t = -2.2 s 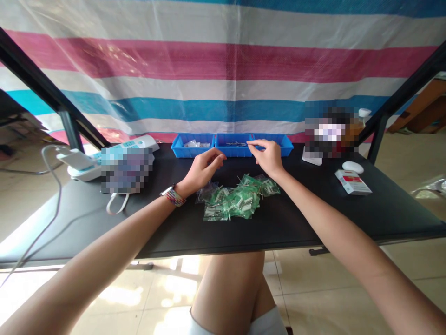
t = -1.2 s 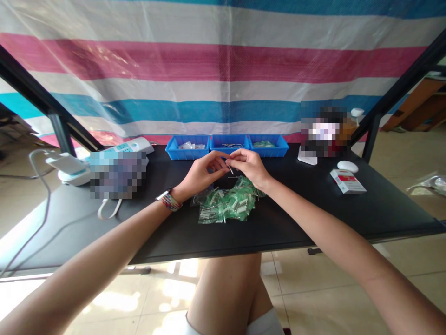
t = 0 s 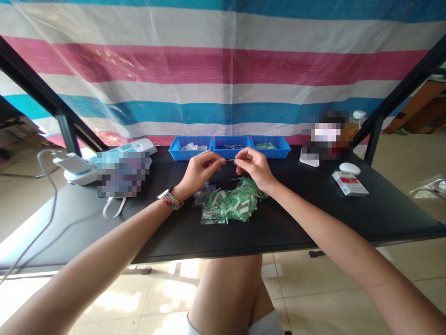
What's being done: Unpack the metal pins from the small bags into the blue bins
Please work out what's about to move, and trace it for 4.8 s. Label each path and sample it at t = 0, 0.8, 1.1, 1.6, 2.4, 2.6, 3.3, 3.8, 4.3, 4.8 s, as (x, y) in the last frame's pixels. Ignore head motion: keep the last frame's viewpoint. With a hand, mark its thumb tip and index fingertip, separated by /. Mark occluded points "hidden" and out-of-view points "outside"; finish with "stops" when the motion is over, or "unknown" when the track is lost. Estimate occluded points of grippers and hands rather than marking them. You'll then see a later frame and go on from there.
thin metal pin: (230, 160) (237, 147) hidden hidden hidden hidden hidden hidden hidden hidden
thin metal pin: hidden hidden (227, 164) (228, 161) (231, 161) (230, 160) (240, 145) hidden hidden hidden
small clear bag of pins: hidden hidden (202, 192) (202, 192) (202, 192) (202, 192) (202, 192) (202, 187) (220, 171) (227, 165)
left hand: (226, 161)/(222, 168) (230, 180)/(232, 182) (224, 164)/(222, 166) (225, 155)/(217, 166) (227, 163)/(223, 164) (226, 160)/(220, 165) (215, 167)/(215, 170) (208, 189)/(207, 184) (226, 166)/(221, 160) (222, 164)/(228, 157)
right hand: (232, 160)/(238, 160) (247, 152)/(243, 153) (235, 166)/(231, 167) (233, 165)/(235, 165) (234, 156)/(238, 164) (233, 160)/(237, 159) (244, 147)/(249, 150) (247, 155)/(241, 155) (230, 172)/(219, 166) (228, 164)/(232, 164)

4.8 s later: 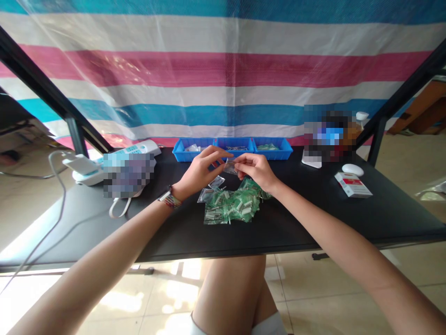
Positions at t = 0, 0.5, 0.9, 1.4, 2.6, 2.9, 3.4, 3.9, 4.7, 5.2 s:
small clear bag of pins: (230, 166) (228, 165) (226, 150) (195, 148) hidden hidden hidden hidden hidden hidden
small clear bag of pins: (217, 182) (217, 182) (217, 182) (216, 179) (229, 179) (231, 164) (230, 160) (229, 161) (204, 144) hidden
small green bag of pins: hidden hidden hidden hidden hidden hidden hidden hidden (251, 182) (246, 170)
left hand: (225, 165)/(231, 158) (224, 163)/(226, 163) (222, 154)/(217, 157) (187, 133)/(193, 142) (226, 181)/(232, 175) (223, 171)/(231, 152) (227, 162)/(228, 161) (227, 163)/(229, 157) (199, 140)/(200, 142) (208, 148)/(209, 145)
right hand: (231, 165)/(234, 164) (232, 164)/(233, 159) (235, 157)/(233, 158) (224, 188)/(221, 188) (236, 175)/(235, 179) (235, 163)/(237, 165) (235, 163)/(231, 155) (233, 163)/(231, 165) (248, 179)/(242, 175) (245, 167)/(249, 163)

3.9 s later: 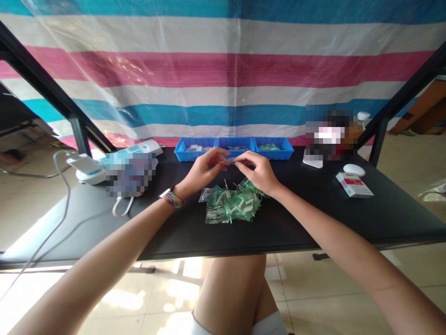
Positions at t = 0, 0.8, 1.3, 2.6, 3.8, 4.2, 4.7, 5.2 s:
small clear bag of pins: (231, 161) (206, 144) hidden hidden hidden hidden hidden hidden
small green bag of pins: hidden (252, 182) (247, 170) (234, 161) hidden (268, 146) (268, 146) hidden
small green bag of pins: hidden hidden hidden hidden (238, 185) (235, 169) (232, 164) (237, 160)
left hand: (229, 163)/(230, 157) (200, 140)/(201, 142) (210, 148)/(210, 145) (232, 162)/(229, 166) (243, 181)/(235, 178) (234, 162)/(224, 161) (236, 165)/(231, 171) (233, 163)/(229, 167)
right hand: (234, 163)/(232, 165) (249, 179)/(243, 175) (246, 167)/(251, 163) (237, 161)/(239, 147) (250, 156)/(246, 157) (232, 172)/(234, 162) (240, 165)/(233, 170) (240, 158)/(242, 156)

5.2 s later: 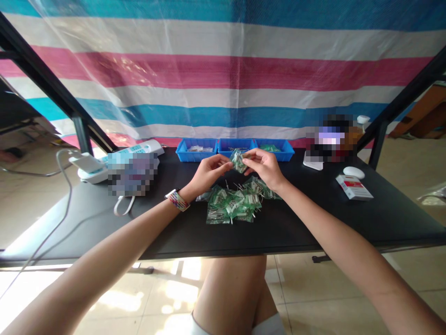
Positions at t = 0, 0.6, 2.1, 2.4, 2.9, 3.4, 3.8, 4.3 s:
small green bag of pins: (238, 161) (267, 148) hidden hidden hidden hidden hidden hidden
small green bag of pins: hidden (256, 187) (233, 163) (235, 163) (231, 160) (258, 141) (268, 146) hidden
left hand: (235, 164)/(230, 167) (227, 165)/(227, 166) (234, 164)/(229, 164) (232, 159)/(223, 167) (231, 160)/(231, 163) (230, 164)/(227, 166) (225, 168)/(228, 166) (226, 171)/(229, 170)
right hand: (242, 159)/(243, 158) (273, 145)/(270, 147) (234, 168)/(235, 153) (235, 164)/(236, 163) (240, 162)/(236, 146) (263, 141)/(261, 138) (276, 145)/(272, 146) (274, 194)/(272, 186)

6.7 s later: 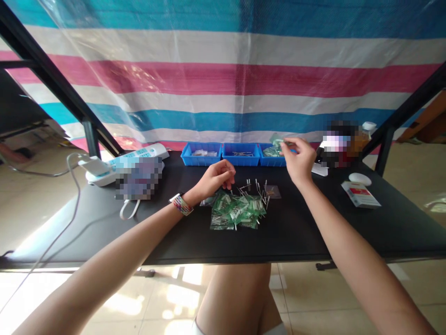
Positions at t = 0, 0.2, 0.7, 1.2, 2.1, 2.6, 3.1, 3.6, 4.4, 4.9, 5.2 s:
small green bag of pins: (277, 146) (271, 153) hidden hidden hidden hidden hidden hidden hidden hidden hidden
small clear bag of pins: (273, 192) (273, 192) (273, 192) (276, 185) (238, 168) (231, 165) (208, 154) (207, 151) hidden hidden hidden
small green bag of pins: hidden hidden hidden hidden hidden (222, 201) (223, 199) (240, 176) (238, 170) (240, 172) (268, 146)
left hand: (238, 172)/(232, 174) (237, 173)/(234, 174) (236, 176)/(235, 176) (235, 176)/(235, 175) (237, 168)/(231, 175) (230, 163)/(229, 166) (203, 146)/(204, 148) (236, 166)/(236, 167) (233, 159)/(233, 179) (239, 169)/(235, 172) (233, 167)/(231, 165)
right hand: (281, 144)/(280, 142) (278, 155)/(276, 158) (272, 176)/(271, 174) (275, 185)/(277, 181) (239, 170)/(242, 169) (240, 174)/(236, 166) (229, 200)/(227, 192) (244, 169)/(244, 158) (241, 168)/(239, 169) (242, 169)/(241, 166) (273, 145)/(270, 141)

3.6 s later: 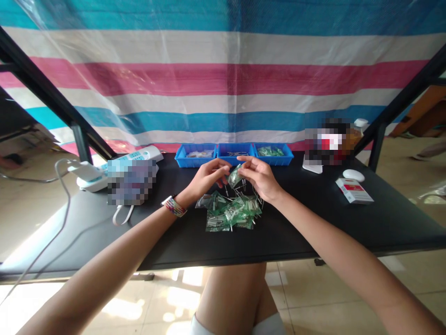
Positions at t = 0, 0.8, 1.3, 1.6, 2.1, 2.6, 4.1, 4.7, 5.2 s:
small green bag of pins: (235, 177) (232, 171) (235, 173) (262, 146) (266, 151) hidden hidden hidden hidden
small green bag of pins: hidden hidden hidden hidden (236, 206) (237, 203) (234, 170) (268, 152) (268, 152)
left hand: (230, 167)/(230, 168) (227, 160)/(228, 180) (233, 171)/(230, 173) (227, 168)/(226, 166) (225, 172)/(227, 169) (242, 211)/(241, 201) (236, 173)/(230, 172) (231, 173)/(226, 175) (234, 188)/(241, 185)
right hand: (238, 170)/(238, 159) (235, 169)/(234, 170) (236, 170)/(236, 167) (266, 145)/(264, 141) (269, 153)/(272, 148) (256, 161)/(251, 162) (235, 173)/(235, 166) (274, 151)/(272, 148) (247, 173)/(247, 176)

